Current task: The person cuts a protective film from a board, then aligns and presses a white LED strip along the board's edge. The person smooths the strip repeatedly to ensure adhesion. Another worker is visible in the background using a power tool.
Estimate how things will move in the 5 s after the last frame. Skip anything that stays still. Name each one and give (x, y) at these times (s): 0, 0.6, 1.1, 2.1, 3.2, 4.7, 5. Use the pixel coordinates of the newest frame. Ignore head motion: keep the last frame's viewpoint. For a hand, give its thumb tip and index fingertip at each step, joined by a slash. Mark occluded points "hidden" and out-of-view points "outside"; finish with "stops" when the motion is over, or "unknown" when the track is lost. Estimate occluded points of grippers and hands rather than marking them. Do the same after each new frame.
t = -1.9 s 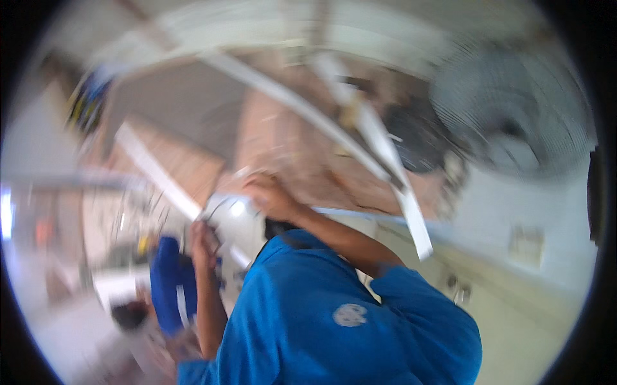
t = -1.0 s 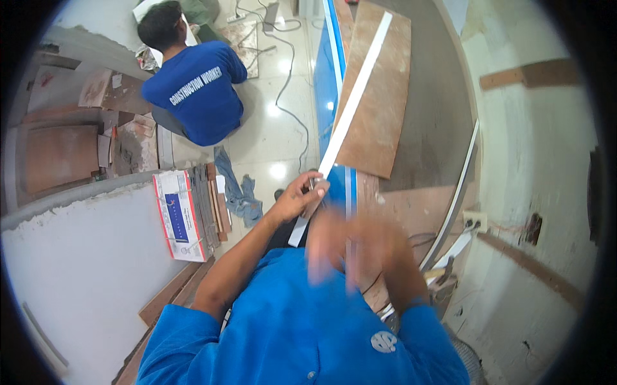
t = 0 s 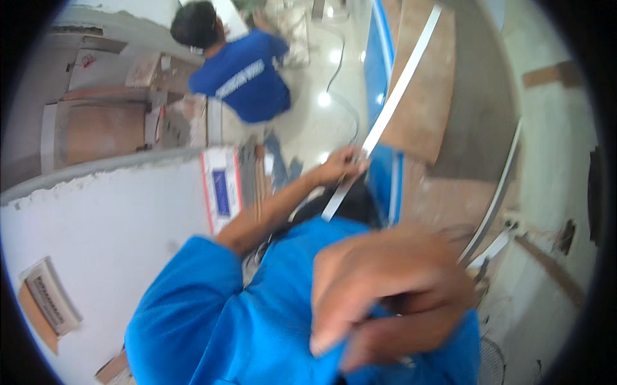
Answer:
long white edging strip: (390, 106) (412, 99) (408, 108) (414, 103) (410, 104) (398, 105) (399, 98)
small wooden hand plane: (353, 166) (369, 168) (380, 177) (379, 175) (372, 186) (367, 136) (382, 117)
left hand: (367, 167)/(369, 154) (376, 171)/(378, 158) (387, 174)/(386, 160) (389, 173)/(389, 162) (380, 182)/(379, 169) (373, 125)/(365, 121) (389, 107)/(377, 98)
right hand: (365, 372)/(331, 354) (415, 321)/(384, 300) (423, 146)/(413, 135) (513, 340)/(507, 318) (410, 123)/(423, 85) (402, 118)/(407, 77) (399, 120)/(407, 76)

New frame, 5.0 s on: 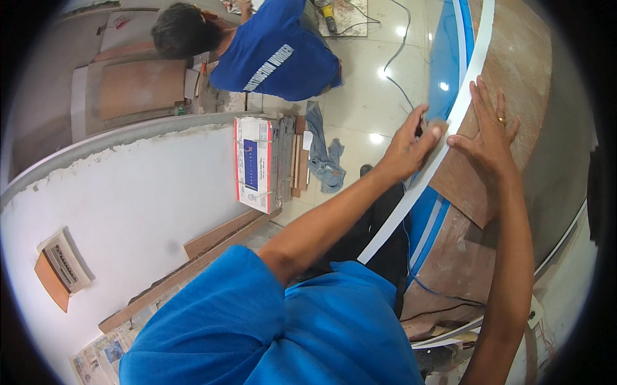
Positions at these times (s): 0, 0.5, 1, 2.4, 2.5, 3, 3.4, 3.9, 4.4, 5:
small wooden hand plane: (430, 140) (425, 151) (434, 127) (463, 46) (467, 58) (464, 62) (460, 63) (442, 74) (427, 128) (440, 111)
left hand: (441, 131)/(427, 108) (442, 132)/(428, 112) (448, 120)/(434, 97) (471, 27)/(468, 29) (476, 57)/(460, 42) (472, 68)/(452, 47) (465, 67)/(444, 48) (446, 66)/(436, 56) (438, 126)/(420, 98) (449, 113)/(430, 89)

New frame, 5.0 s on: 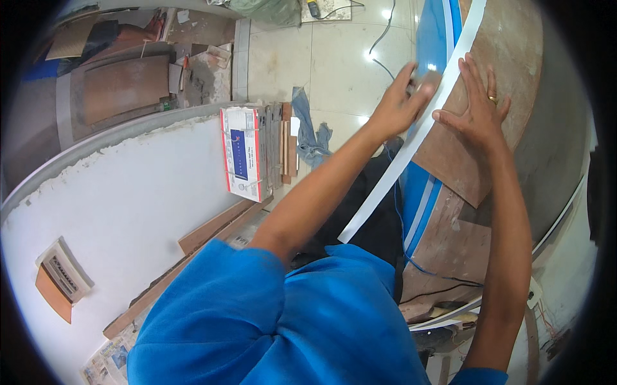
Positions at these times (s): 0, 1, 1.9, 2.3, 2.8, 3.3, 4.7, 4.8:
long white edging strip: (443, 93) (440, 96) (444, 80) (451, 90) (441, 87) (437, 104) (457, 60) (455, 59)
small wooden hand plane: (424, 90) (387, 156) (434, 53) (450, 50) (405, 96) (394, 162) (390, 149) (390, 147)
left hand: (433, 91)/(413, 68) (398, 149)/(383, 122) (444, 56)/(427, 39) (461, 66)/(432, 31) (417, 113)/(400, 79) (406, 181)/(385, 136) (400, 163)/(387, 123) (399, 164)/(386, 124)
right hand: (440, 117)/(460, 61) (442, 114)/(461, 62) (447, 87)/(458, 56) (449, 82)/(461, 56) (451, 88)/(462, 60) (453, 88)/(459, 59) (437, 104)/(438, 78) (437, 106)/(440, 78)

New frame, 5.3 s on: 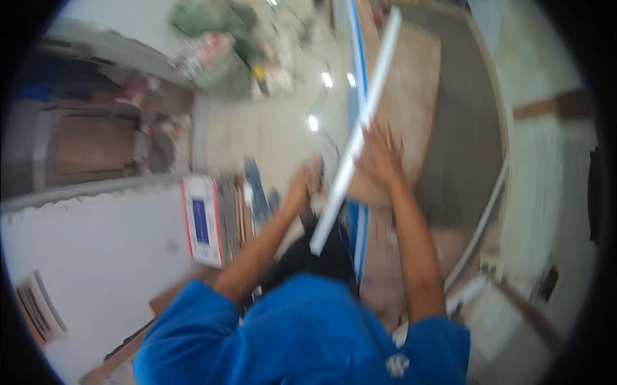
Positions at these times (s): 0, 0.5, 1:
long white edging strip: (364, 120) (350, 144) (349, 147)
small wooden hand plane: (314, 177) (346, 118) (345, 123)
left hand: (313, 175)/(312, 167) (350, 114)/(336, 106) (343, 119)/(336, 112)

